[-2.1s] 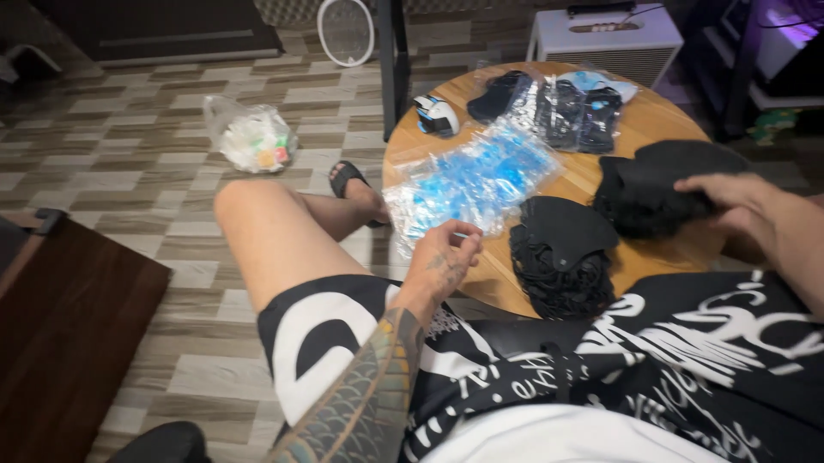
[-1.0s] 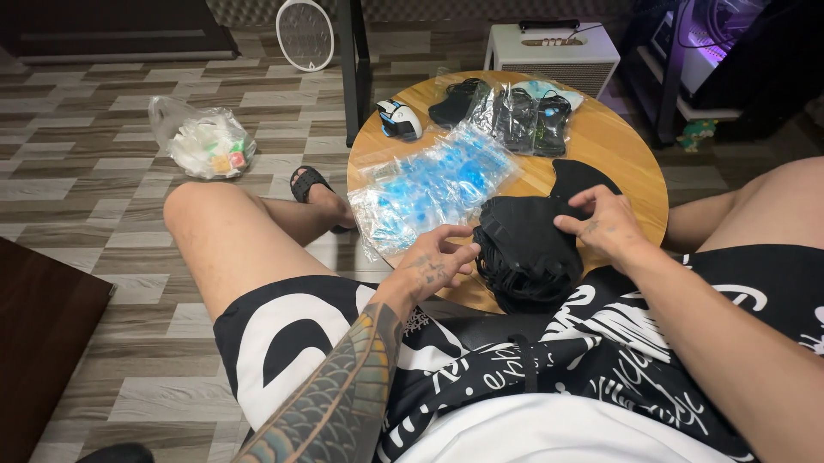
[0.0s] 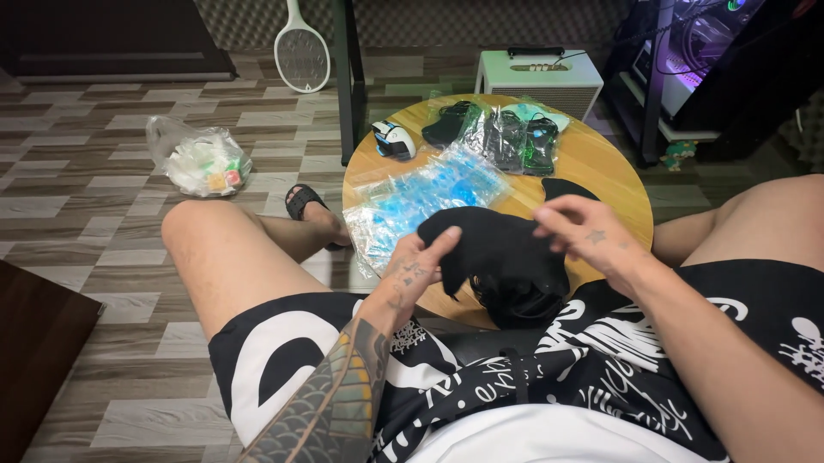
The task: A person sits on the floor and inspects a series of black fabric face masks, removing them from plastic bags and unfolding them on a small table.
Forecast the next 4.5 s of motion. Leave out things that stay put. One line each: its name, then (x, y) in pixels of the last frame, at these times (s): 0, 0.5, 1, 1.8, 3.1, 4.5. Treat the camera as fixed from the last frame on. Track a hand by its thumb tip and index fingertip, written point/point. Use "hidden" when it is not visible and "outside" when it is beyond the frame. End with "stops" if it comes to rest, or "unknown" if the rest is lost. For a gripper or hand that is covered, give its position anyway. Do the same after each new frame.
small stack of black face masks: (474, 240) (452, 236) (448, 233) (458, 235) (440, 222) (457, 226)
black face mask: hidden (528, 246) (533, 241) (475, 239) hidden hidden
black face mask: hidden hidden hidden hidden (518, 243) (473, 230)
left hand: (462, 228)/(459, 236) (437, 222)/(434, 228) (436, 218)/(432, 224) (456, 220)/(451, 225) (440, 224)/(439, 229) (443, 198)/(439, 221)
right hand: (539, 215)/(536, 213) (558, 243)/(574, 226) (579, 224)/(583, 221) (511, 220)/(516, 213) (550, 238)/(569, 224) (511, 208)/(517, 206)

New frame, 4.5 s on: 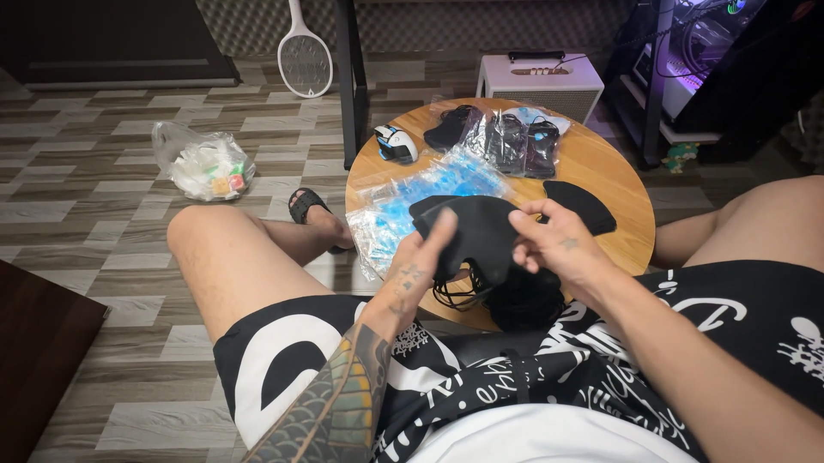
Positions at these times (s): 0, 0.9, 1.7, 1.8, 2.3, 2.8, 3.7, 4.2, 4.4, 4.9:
small stack of black face masks: (461, 231) (439, 228) (442, 232) (443, 233) (442, 231) (462, 235) (490, 240) (487, 236) (481, 237) (452, 226)
black face mask: hidden (519, 241) (525, 245) (525, 246) (532, 211) (479, 238) hidden hidden hidden hidden
left hand: (447, 204)/(443, 227) (436, 224)/(435, 235) (439, 230)/(436, 236) (440, 229)/(437, 236) (442, 228)/(439, 236) (474, 228)/(475, 239) (443, 202)/(448, 194) (453, 197)/(465, 213) (470, 236)/(475, 253) (443, 223)/(450, 236)
right hand: (514, 215)/(521, 212) (556, 227)/(570, 221) (558, 248)/(575, 234) (560, 247)/(576, 237) (570, 199)/(572, 199) (520, 221)/(516, 225) (522, 214)/(506, 223) (518, 212)/(506, 205) (515, 214)/(504, 212) (550, 240)/(568, 228)

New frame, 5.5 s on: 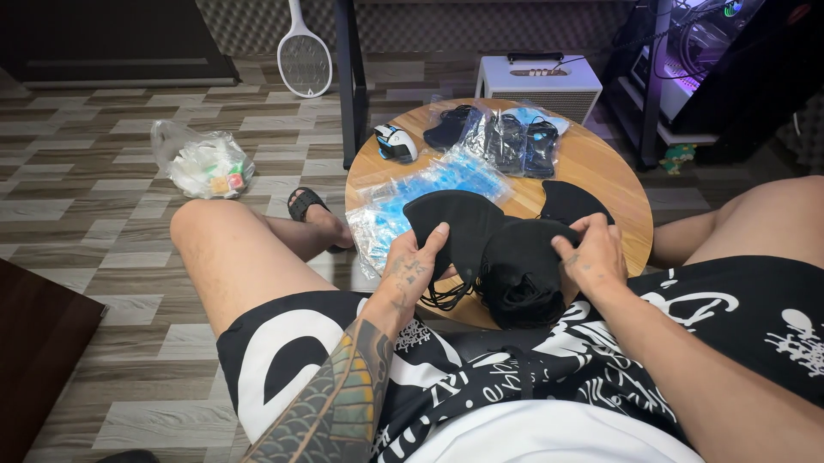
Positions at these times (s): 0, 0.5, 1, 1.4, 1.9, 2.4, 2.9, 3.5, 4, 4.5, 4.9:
small stack of black face masks: (453, 226) (442, 228) (463, 233) (469, 234) (472, 236) (455, 225) (456, 226) (432, 219) (460, 231) (471, 235) (478, 238)
black face mask: (528, 244) (542, 217) (468, 232) (470, 231) hidden hidden hidden hidden hidden hidden hidden
black face mask: hidden hidden hidden hidden hidden (525, 246) (530, 239) (552, 201) (472, 229) (471, 232) hidden
left hand: (444, 224)/(449, 232) (433, 224)/(437, 234) (457, 223)/(463, 236) (429, 173)/(458, 206) (469, 229)/(473, 242) (451, 224)/(455, 236) (451, 225)/(454, 235) (429, 219)/(431, 232) (459, 222)/(463, 232) (424, 164)/(454, 201) (466, 225)/(474, 243)
right hand: (560, 240)/(577, 230) (582, 198)/(586, 195) (506, 217)/(516, 215) (509, 216)/(507, 217) (510, 216)/(499, 217) (548, 242)/(568, 223) (559, 242)/(575, 231) (588, 199)/(583, 197) (509, 211)/(512, 203) (508, 214)/(504, 222) (509, 206)/(504, 202)

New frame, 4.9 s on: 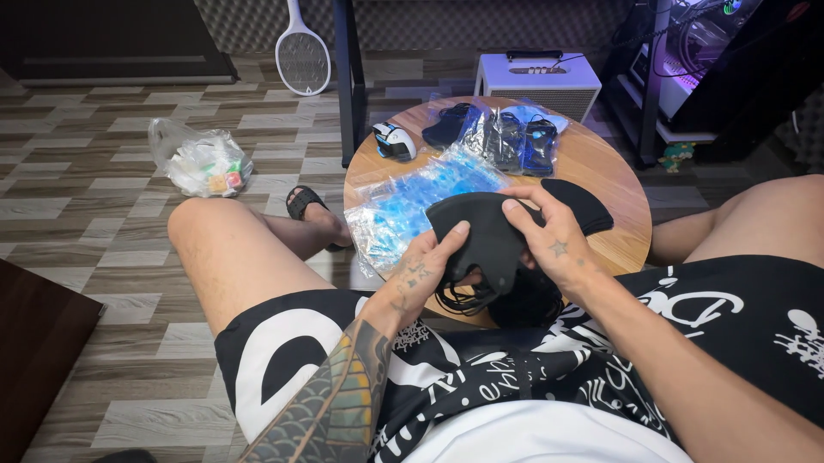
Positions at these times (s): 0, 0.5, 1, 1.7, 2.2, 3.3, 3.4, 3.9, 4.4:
small stack of black face masks: (478, 235) (489, 236) (488, 243) (459, 224) (452, 227) (436, 225) (451, 231) (464, 234) (472, 238)
black face mask: hidden hidden hidden hidden (525, 244) (488, 228) (480, 231) (470, 229) (475, 235)
left hand: (465, 222)/(474, 241) (438, 200)/(444, 194) (439, 198)/(448, 195) (453, 218)/(455, 230) (448, 221)/(447, 229) (444, 221)/(443, 232) (448, 223)/(449, 233) (446, 207)/(458, 225) (465, 219)/(466, 226)
right hand: (508, 203)/(503, 199) (517, 200)/(502, 195) (518, 204)/(504, 201) (541, 203)/(539, 198) (540, 250)/(559, 229) (521, 196)/(527, 188) (507, 202)/(516, 195) (502, 212)/(507, 200) (500, 202)/(499, 199)

